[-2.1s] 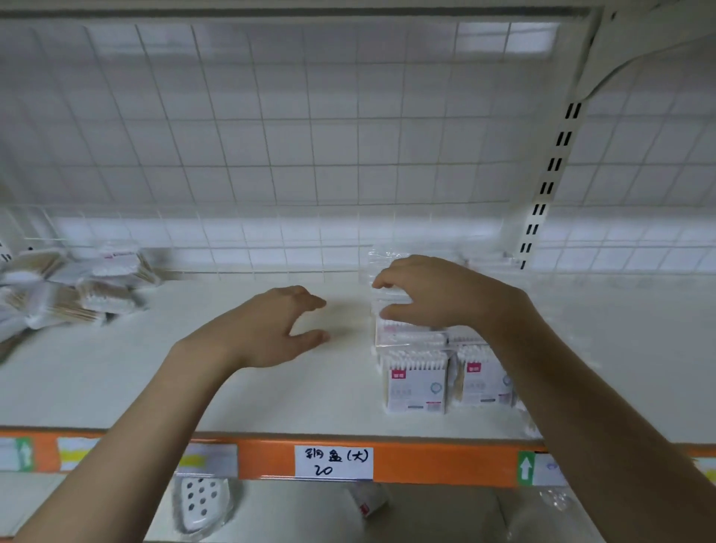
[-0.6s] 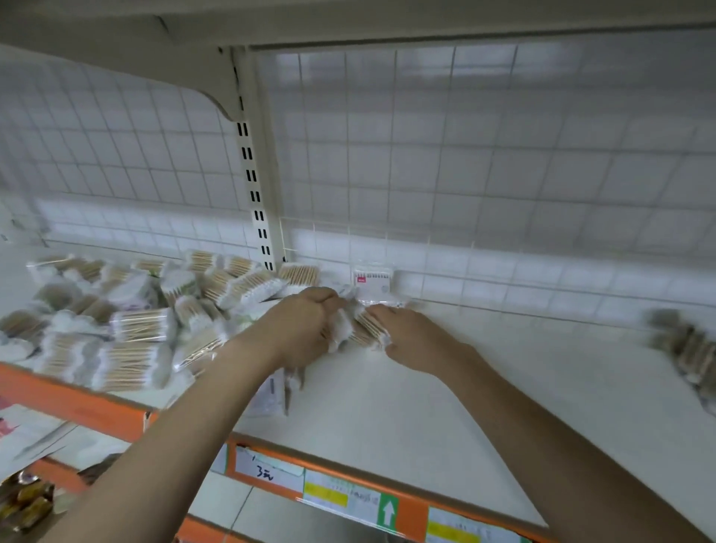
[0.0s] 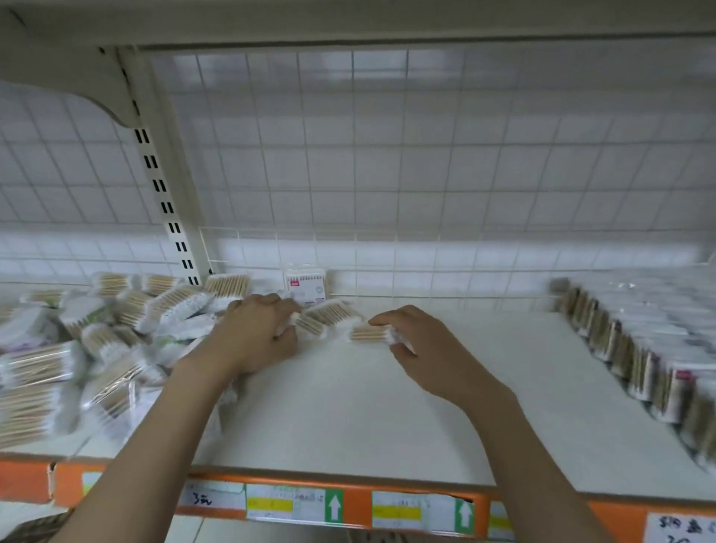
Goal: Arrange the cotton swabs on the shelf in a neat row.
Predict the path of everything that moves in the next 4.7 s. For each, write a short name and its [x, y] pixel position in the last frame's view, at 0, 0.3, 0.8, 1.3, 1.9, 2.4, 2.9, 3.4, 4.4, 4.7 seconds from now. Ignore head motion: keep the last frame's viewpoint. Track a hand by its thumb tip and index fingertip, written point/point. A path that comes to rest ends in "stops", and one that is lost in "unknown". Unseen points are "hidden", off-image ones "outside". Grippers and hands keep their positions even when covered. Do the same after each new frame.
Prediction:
cotton swab pack with white label: [308, 325] [348, 338] [528, 358] outside outside outside outside hidden hidden hidden
cotton swab pack with white label: [371, 334] [445, 341] [707, 402] outside outside outside outside hidden hidden hidden
cotton swab pack with white label: [254, 331] [254, 331] [254, 331] [254, 331] [254, 331] [254, 331] [254, 331] [254, 331] [270, 340] [277, 345]
cotton swab pack with white label: [333, 313] [333, 313] [333, 313] [333, 313] [333, 313] [333, 313] [333, 313] [333, 313] [327, 325] [341, 332]
left hand: [297, 325]/[298, 311] [345, 319]/[342, 282] [509, 348]/[520, 315] outside outside outside [656, 379]/[637, 358] [336, 370]/[319, 352] [245, 335]/[276, 301] [259, 347]/[279, 325]
right hand: [395, 339]/[367, 320] [461, 349]/[435, 320] [700, 413]/[669, 377] outside outside outside outside/[712, 338] [412, 347]/[399, 328] [356, 329]/[318, 321] [366, 332]/[321, 327]

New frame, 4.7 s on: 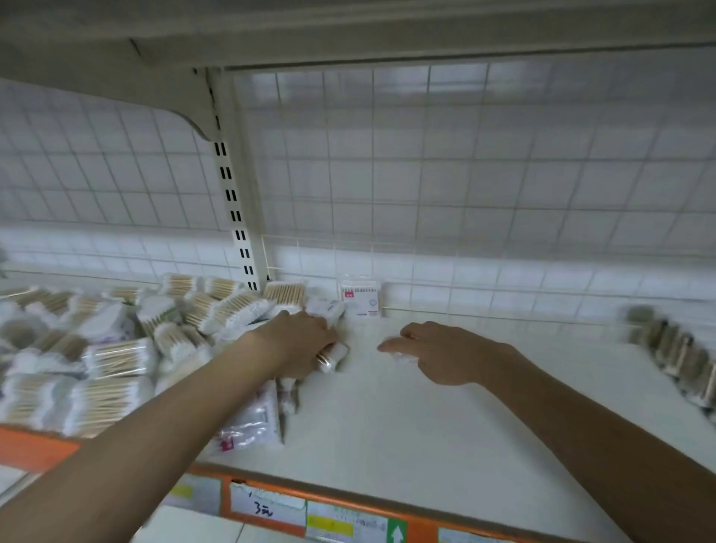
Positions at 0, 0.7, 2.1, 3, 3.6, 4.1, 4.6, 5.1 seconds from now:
cotton swab pack with white label: [330, 355] [485, 323] [622, 339] [634, 340] stops
cotton swab pack with white label: [397, 348] [551, 332] [646, 324] [641, 310] hidden hidden hidden hidden
cotton swab pack with white label: [285, 296] [285, 296] [285, 296] [285, 296] [285, 296] [285, 296] [297, 290] [309, 284]
left hand: [316, 357]/[335, 336] [467, 319]/[478, 304] [620, 316]/[627, 305] [612, 303]/[604, 279] [400, 282]/[396, 268] [304, 304]/[296, 264] [318, 323]/[305, 275] [303, 283]/[304, 276]
right hand: [424, 350]/[377, 341] [584, 344]/[543, 310] [645, 305]/[617, 292] [666, 276]/[645, 282] [478, 276]/[464, 269] [369, 301]/[359, 271] [372, 298]/[357, 275] [386, 294]/[369, 274]

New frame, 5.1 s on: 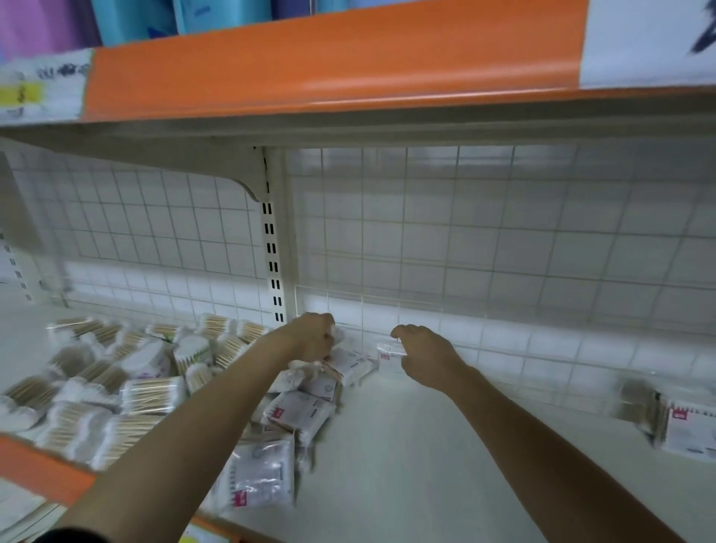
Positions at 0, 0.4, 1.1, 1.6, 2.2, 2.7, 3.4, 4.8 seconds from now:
cotton swab pack with white label: [390, 353] [459, 350] [623, 390] [705, 450] outside hidden hidden hidden
cotton swab pack with white label: [333, 336] [395, 336] [532, 374] [616, 430] [666, 452] [711, 466] [712, 472] [712, 472]
cotton swab pack with white label: [349, 364] [349, 364] [349, 364] [349, 364] [349, 364] [349, 364] [349, 364] [383, 382]
left hand: [328, 335]/[329, 327] [384, 340]/[384, 316] [532, 359]/[537, 350] [624, 406]/[613, 394] [689, 435]/[679, 419] outside [538, 400]/[528, 367] [272, 397]/[303, 358]
right hand: [410, 352]/[394, 330] [475, 347]/[458, 328] [652, 382]/[632, 360] outside outside/[710, 404] outside [610, 372]/[590, 366] [388, 380]/[374, 355]

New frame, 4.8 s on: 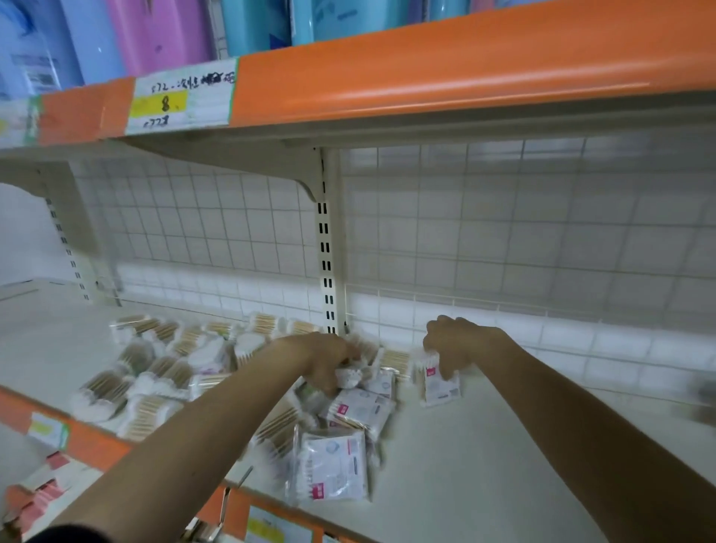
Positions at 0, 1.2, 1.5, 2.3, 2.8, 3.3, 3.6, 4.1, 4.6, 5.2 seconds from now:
cotton swab pack with white label: [440, 381] [686, 443] outside outside outside hidden hidden hidden hidden hidden
cotton swab pack with white label: [349, 375] [535, 387] [637, 402] outside outside outside outside outside outside hidden
left hand: [335, 393]/[359, 355] [531, 358]/[551, 360] [590, 393]/[601, 380] outside outside outside outside outside [534, 470]/[491, 416] [326, 456]/[298, 464]
right hand: [447, 378]/[428, 353] [683, 437]/[684, 410] outside outside outside outside outside outside [631, 460]/[603, 405] [372, 400]/[359, 380]

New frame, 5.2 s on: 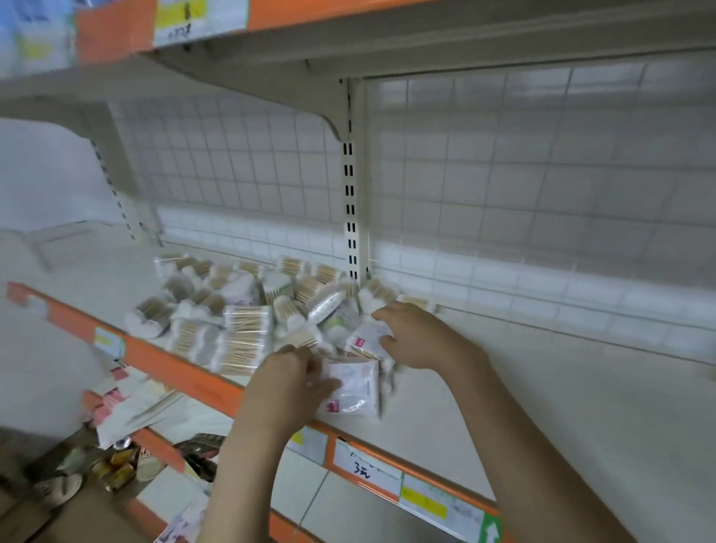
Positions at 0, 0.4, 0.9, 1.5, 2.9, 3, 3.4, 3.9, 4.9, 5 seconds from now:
cotton swab pack with white label: [350, 387] [361, 390] [375, 385] [569, 388] outside outside outside stops
cotton swab pack with white label: [369, 338] [365, 344] [418, 369] outside outside hidden hidden hidden hidden hidden
left hand: [340, 377]/[314, 380] [355, 387]/[324, 357] [374, 389]/[342, 352] [558, 382]/[586, 358] outside outside outside [496, 398]/[479, 369] [325, 364]/[317, 332] [336, 353]/[331, 321]
right hand: [385, 334]/[375, 318] [372, 356]/[353, 322] [425, 371]/[416, 331] outside outside outside outside [593, 384]/[562, 357] [360, 401]/[368, 345] [373, 402]/[382, 344]

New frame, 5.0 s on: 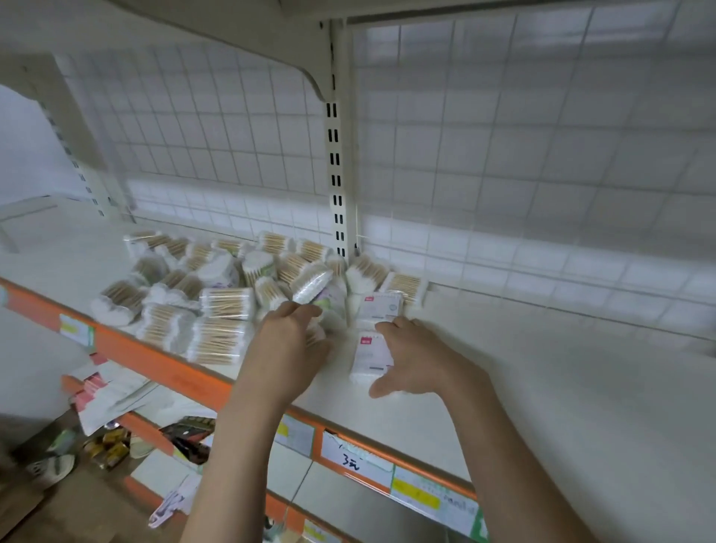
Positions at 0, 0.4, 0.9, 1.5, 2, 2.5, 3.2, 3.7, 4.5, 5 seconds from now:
cotton swab pack with white label: [374, 354] [453, 356] [519, 363] [676, 375] outside outside outside hidden hidden hidden
cotton swab pack with white label: [379, 308] [389, 316] [390, 312] [529, 329] [673, 377] outside outside outside hidden hidden
left hand: [325, 340]/[319, 305] [407, 294]/[387, 277] [412, 307]/[380, 288] [531, 314]/[560, 277] [699, 375]/[701, 340] outside outside outside [670, 402]/[666, 376] [402, 283]/[401, 268]
right hand: [365, 390]/[375, 328] [439, 389]/[452, 319] [499, 399]/[523, 333] [693, 355]/[681, 304] outside outside outside outside outside [477, 302]/[466, 286]

